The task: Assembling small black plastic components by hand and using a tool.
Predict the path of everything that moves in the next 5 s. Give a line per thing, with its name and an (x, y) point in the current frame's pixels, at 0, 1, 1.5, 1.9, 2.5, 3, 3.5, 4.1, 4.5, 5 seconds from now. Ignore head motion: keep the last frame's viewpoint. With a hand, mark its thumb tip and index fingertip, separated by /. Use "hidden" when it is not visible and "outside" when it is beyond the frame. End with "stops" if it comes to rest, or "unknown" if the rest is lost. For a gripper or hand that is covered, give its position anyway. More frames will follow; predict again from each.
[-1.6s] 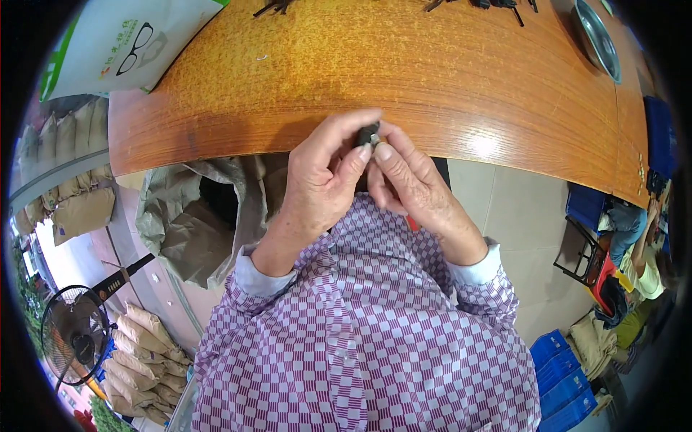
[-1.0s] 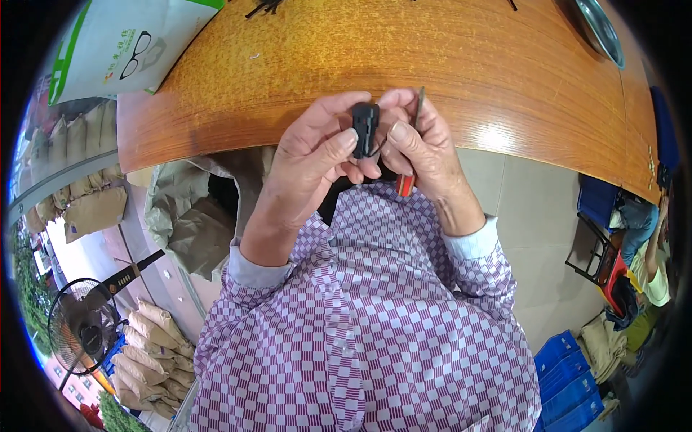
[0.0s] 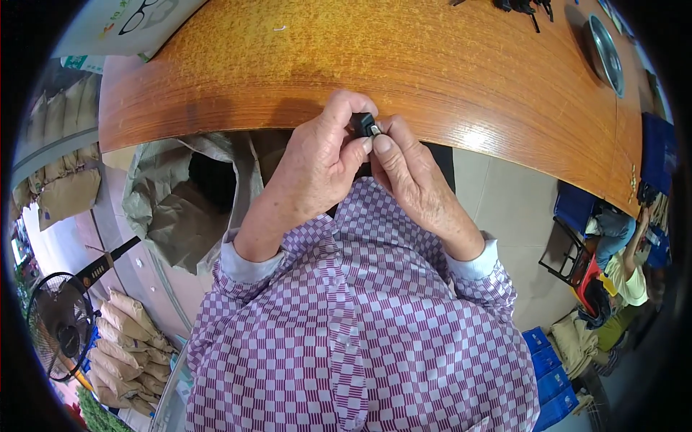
red-handled trimming knife: (377, 134) hidden hidden hidden (409, 145) (390, 142) (407, 128) (415, 151) (438, 148) (424, 177)
small black plastic component: hidden hidden (514, 2) (378, 127) (370, 136) (378, 134) (361, 112) (375, 146) (398, 135) (416, 119)
small black plastic component: hidden outside (467, 31) stops
left hand: (366, 141)/(368, 113) (192, 196)/(176, 182) (289, 134)/(282, 96) (340, 114)/(382, 93) (377, 158)/(376, 116) (379, 149)/(383, 123) (376, 129)/(375, 99) (368, 136)/(399, 108) (395, 146)/(412, 107) (405, 134)/(424, 99)
right hand: (379, 139)/(377, 151) (497, 2)/outside (498, 9)/(507, 0) (396, 130)/(390, 98) (403, 150)/(398, 129) (395, 148)/(384, 152) (394, 134)/(387, 140) (391, 126)/(379, 111) (415, 129)/(398, 114) (431, 129)/(395, 119)

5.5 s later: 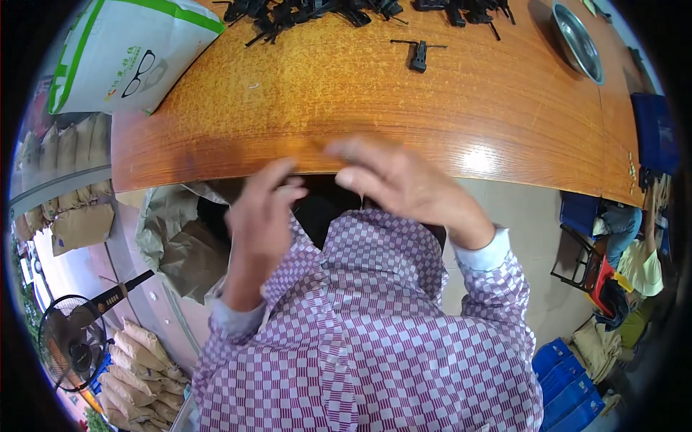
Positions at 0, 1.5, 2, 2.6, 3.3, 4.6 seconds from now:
red-handled trimming knife: hidden (382, 174) (351, 168) (385, 202) (395, 188) hidden
small black plastic component: (418, 57) (355, 172) (350, 165) (332, 137) (360, 176) hidden
left hand: (278, 192)/(277, 161) (359, 193)/(357, 156) (346, 176)/(349, 143) (317, 155)/(310, 124) (359, 196)/(366, 155) (200, 222)/(187, 202)
right hand: (355, 146)/(352, 129) (378, 179)/(364, 163) (354, 170)/(339, 154) (360, 152)/(355, 149) (363, 178)/(363, 173) (404, 25)/(418, 14)

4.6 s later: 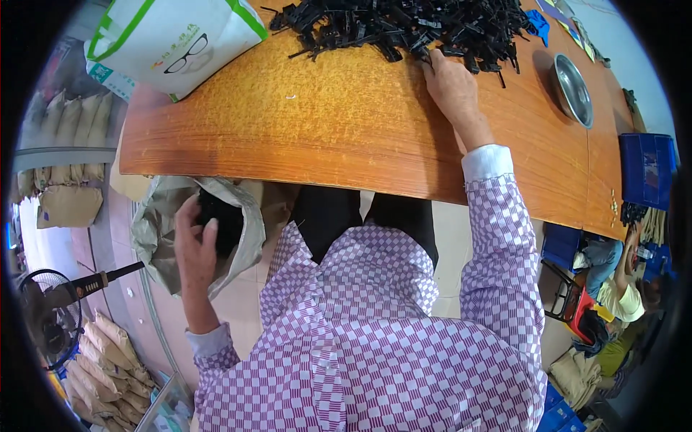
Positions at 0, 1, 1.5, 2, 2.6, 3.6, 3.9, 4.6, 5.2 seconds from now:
red-handled trimming knife: hidden (392, 258) (383, 205) (358, 205) (372, 195) (388, 247) (374, 263) (337, 278) hidden
small black plastic component: (424, 55) (380, 182) (345, 195) (348, 199) (364, 190) (356, 246) (344, 242) (317, 238) hidden
left hand: (209, 220)/(200, 199) (387, 197)/(386, 169) (354, 208)/(350, 180) (347, 208)/(351, 186) (361, 202)/(367, 178) (353, 251)/(371, 221) (342, 252)/(348, 221) (317, 251)/(313, 226) (212, 213)/(208, 193)
right hand: (424, 66)/(436, 58) (412, 215)/(379, 211) (377, 214)/(364, 209) (359, 215)/(352, 211) (373, 203)/(362, 198) (368, 239)/(356, 223) (364, 246)/(345, 229) (325, 256)/(311, 231) (322, 135)/(324, 107)

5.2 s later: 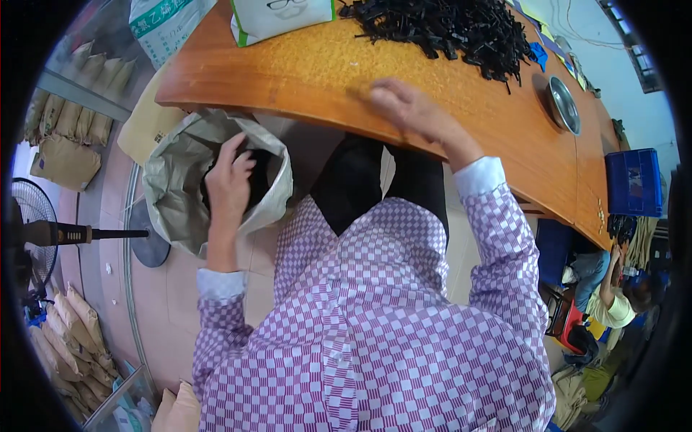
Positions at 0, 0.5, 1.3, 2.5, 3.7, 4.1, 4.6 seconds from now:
red-handled trimming knife: hidden hidden hidden (373, 137) (414, 138) (389, 156) (393, 160)
small black plastic component: hidden (437, 58) (405, 140) (367, 129) (387, 136) (370, 121) (383, 118)
left hand: (242, 157)/(243, 137) (236, 152)/(231, 136) (390, 117)/(414, 125) (363, 139)/(369, 114) (395, 145)/(401, 120) (366, 132)/(369, 107) (381, 129)/(384, 106)
right hand: (374, 94)/(373, 78) (431, 61)/(445, 63) (415, 142)/(408, 119) (374, 146)/(371, 147) (392, 129)/(385, 119) (388, 120)/(366, 121) (390, 127)/(374, 119)

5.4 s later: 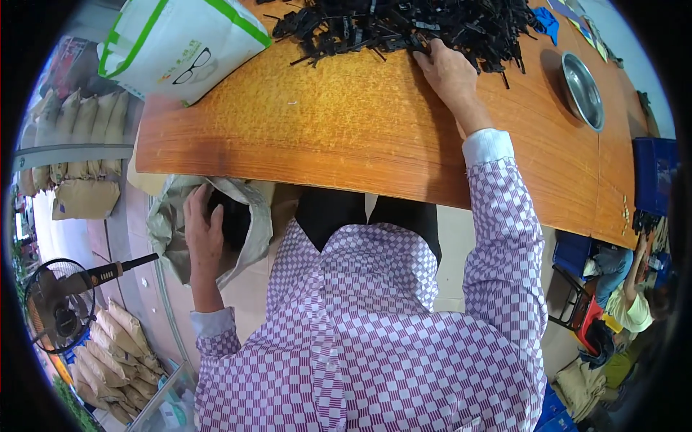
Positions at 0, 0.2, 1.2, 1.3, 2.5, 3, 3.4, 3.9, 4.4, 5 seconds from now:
red-handled trimming knife: hidden hidden hidden hidden (376, 206) (370, 174) (355, 172) (356, 171) (341, 171) hidden
small black plastic component: hidden hidden (357, 168) (353, 161) (357, 158) (306, 151) (326, 169) (341, 166) (332, 166) hidden
small black plastic component: hidden hidden (361, 124) (361, 124) (361, 124) (361, 124) (361, 124) (361, 124) (361, 124) (385, 120)
left hand: (212, 208)/(203, 186) (232, 193)/(226, 171) (336, 151)/(359, 157) (345, 164)/(361, 155) (352, 171)/(360, 143) (296, 155)/(305, 132) (316, 171)/(330, 143) (346, 181)/(347, 153) (336, 178)/(333, 157) (220, 215)/(212, 199)
right hand: (418, 53)/(435, 49) (426, 55)/(438, 52) (380, 163)/(362, 144) (370, 169)/(365, 140) (366, 168)/(349, 154) (344, 161)/(340, 150) (339, 157)/(332, 155) (357, 179)/(352, 190) (342, 180)/(339, 185) (371, 128)/(395, 119)

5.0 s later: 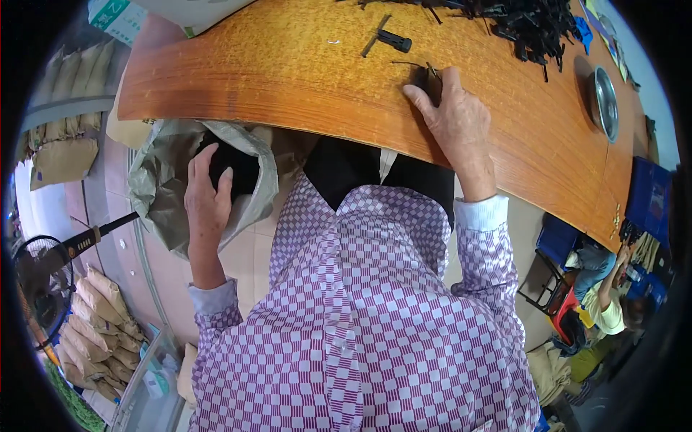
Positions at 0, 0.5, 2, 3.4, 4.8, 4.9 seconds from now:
red-handled trimming knife: hidden hidden (394, 143) (419, 188) hidden hidden
small black plastic component: (431, 83) (377, 169) (391, 139) (410, 142) hidden hidden
small black plastic component: (394, 41) (394, 41) (394, 41) (394, 41) (360, 118) (361, 128)
left hand: (220, 165)/(213, 146) (364, 146)/(386, 135) (386, 148)/(394, 127) (401, 155)/(413, 126) (284, 136)/(300, 121) (301, 126)/(321, 117)
right hand: (418, 88)/(442, 84) (403, 171)/(392, 146) (394, 156)/(388, 156) (427, 153)/(399, 139) (386, 116)/(385, 91) (385, 127)/(383, 101)

